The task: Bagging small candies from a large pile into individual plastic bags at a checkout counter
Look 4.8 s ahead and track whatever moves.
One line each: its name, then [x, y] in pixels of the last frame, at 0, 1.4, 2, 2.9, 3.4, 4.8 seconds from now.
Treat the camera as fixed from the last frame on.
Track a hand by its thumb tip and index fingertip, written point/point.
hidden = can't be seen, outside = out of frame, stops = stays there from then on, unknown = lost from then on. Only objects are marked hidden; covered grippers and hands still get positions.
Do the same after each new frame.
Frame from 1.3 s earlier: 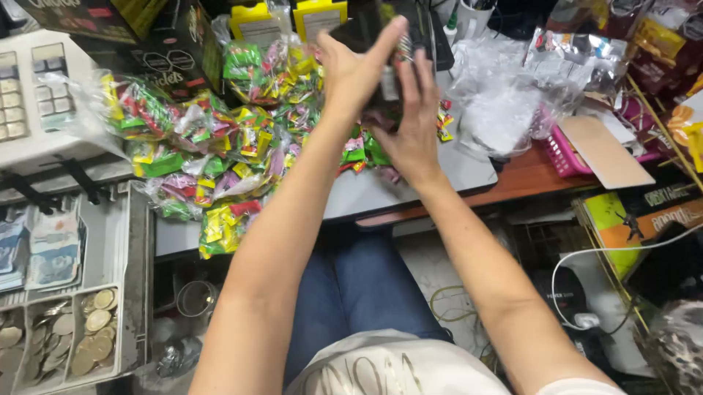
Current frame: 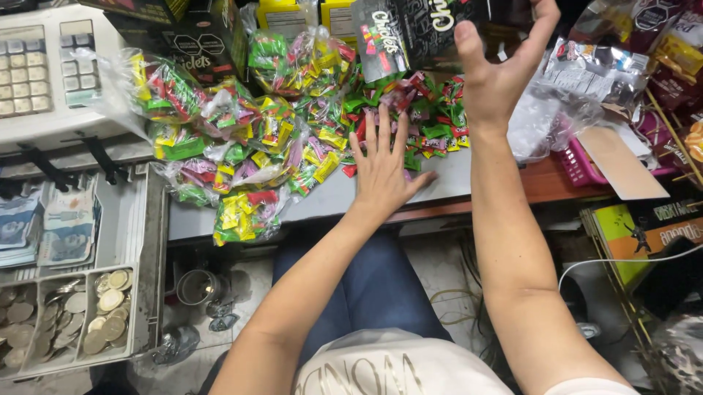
black Chiclets box: [439, 31] [443, 160] [432, 186] [400, 196] outside outside
pile of green, pink and red candies: [412, 115] [397, 82] stops
left hand: [438, 175]/[403, 113] [406, 202]/[392, 89] [404, 233]/[375, 110] [379, 216]/[361, 160] [395, 108]/[373, 80] [390, 120]/[376, 98]
right hand: [467, 21]/outside [509, 96]/[462, 70] [473, 149]/[471, 119] [426, 226]/[411, 155] [492, 8]/outside outside

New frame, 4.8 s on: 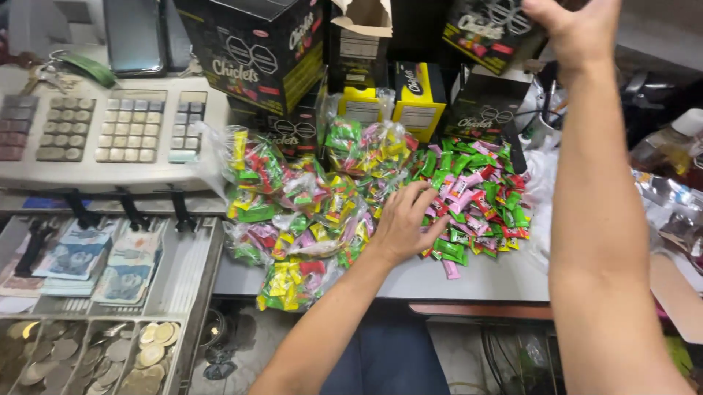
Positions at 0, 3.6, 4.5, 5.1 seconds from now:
black Chiclets box: [498, 29] [521, 60] stops
yellow Chiclets box: [418, 99] [418, 99] [451, 80] [430, 199]
left hand: [446, 217]/[436, 194] [424, 199]/[417, 201] [413, 182]/[413, 157] [386, 178]/[422, 173]

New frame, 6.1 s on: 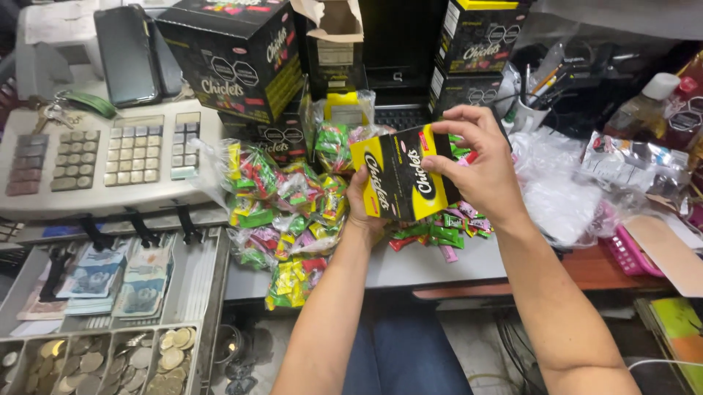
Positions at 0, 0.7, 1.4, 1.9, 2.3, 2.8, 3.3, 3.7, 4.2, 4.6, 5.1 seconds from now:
yellow Chiclets box: [403, 173] [402, 170] [433, 148] [409, 154] [409, 153] [409, 154] [405, 150] [404, 148] [407, 151] stops
left hand: [362, 167]/[387, 152] [365, 166]/[382, 150] [387, 175]/[400, 135] [371, 162]/[395, 149] [364, 159]/[400, 152] [364, 157]/[403, 154] [365, 155]/[402, 154] [364, 156]/[400, 156] [369, 158]/[405, 160] [373, 160]/[408, 160] [375, 158]/[415, 163]
right hand: [418, 162]/[432, 127] [413, 165]/[423, 115] [481, 142]/[451, 136] [427, 177]/[441, 121] [432, 192]/[422, 176] [439, 191]/[434, 180] [437, 185]/[426, 171] [436, 172]/[434, 169] [427, 177]/[421, 173] [443, 139]/[442, 144] [430, 149]/[413, 136]

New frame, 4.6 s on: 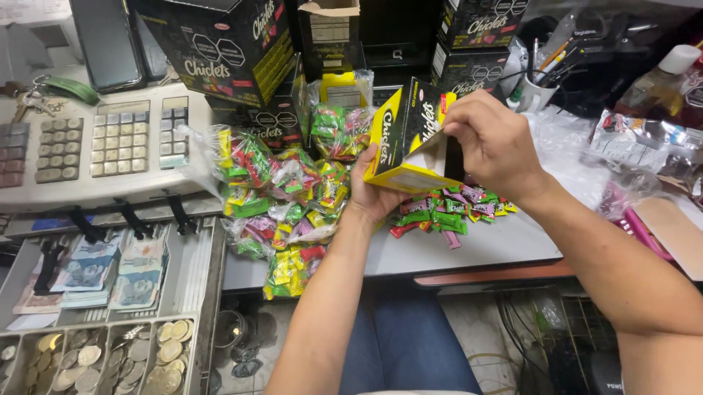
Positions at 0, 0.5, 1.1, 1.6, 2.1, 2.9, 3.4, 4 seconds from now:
yellow Chiclets box: [412, 140] [407, 140] [414, 148] [421, 151] [398, 129] [415, 129] [411, 125] [393, 124]
left hand: [369, 145]/[406, 145] [371, 143]/[414, 147] [377, 146]/[423, 159] [381, 156]/[415, 157] [358, 141]/[388, 131] [376, 146]/[387, 131] [379, 146]/[389, 141] [352, 142]/[388, 133]
right hand: [442, 123]/[441, 128] [429, 133]/[411, 119] [449, 111]/[418, 105] [397, 102]/[409, 77] [409, 145]/[412, 87] [391, 167]/[381, 115] [420, 126]/[400, 108] [411, 102]/[427, 62]

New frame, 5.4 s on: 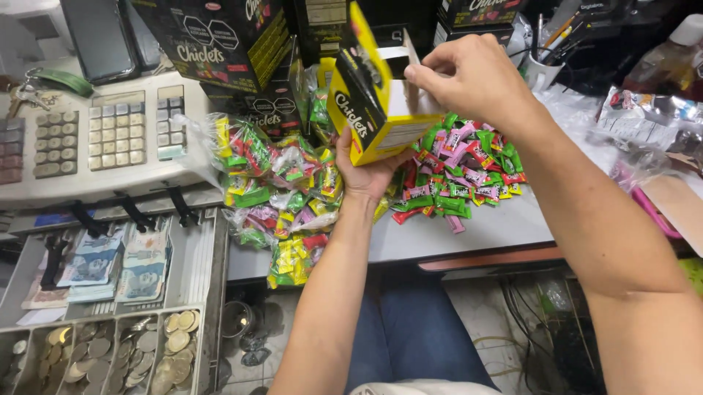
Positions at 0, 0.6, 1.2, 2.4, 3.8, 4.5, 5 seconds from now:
yellow Chiclets box: [384, 104] [381, 104] [381, 103] [391, 105] [408, 107] [415, 105] [494, 102]
pile of yellow candies: hidden hidden hidden [402, 94] [406, 116] [417, 101] hidden
left hand: [348, 128]/[382, 114] [344, 128]/[386, 119] [339, 131]/[379, 117] [346, 126]/[391, 119] [357, 129]/[402, 125] [396, 139]/[426, 140] [451, 172]/[404, 115]
right hand: [413, 75]/[417, 73] [416, 71]/[392, 40] [438, 69]/[431, 31] [397, 104]/[388, 67] [406, 25]/[394, 29] [430, 171]/[474, 97] [501, 94]/[529, 53]

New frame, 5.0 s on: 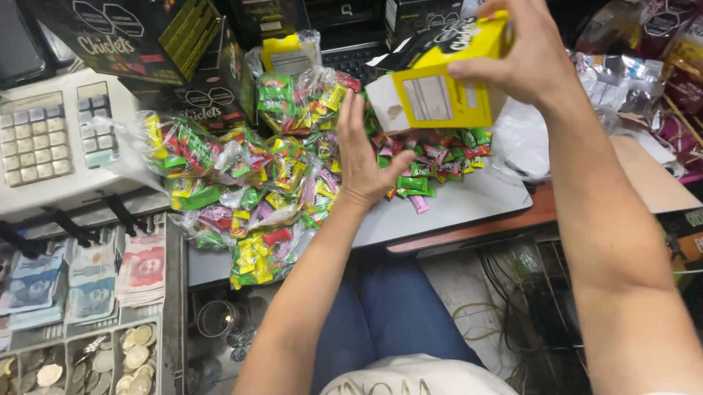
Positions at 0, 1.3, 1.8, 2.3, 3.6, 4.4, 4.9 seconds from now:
yellow Chiclets box: [450, 77] hidden hidden [493, 44] hidden hidden hidden
pile of green, pink and red candies: [434, 159] [434, 159] [434, 159] [434, 159] [434, 159] [434, 159] [441, 142]
left hand: [412, 155]/[359, 98] [445, 204]/[439, 160] [443, 195]/[429, 152] [393, 139]/[397, 105] [424, 138]/[382, 94] [409, 134]/[381, 97] [419, 183]/[423, 114]

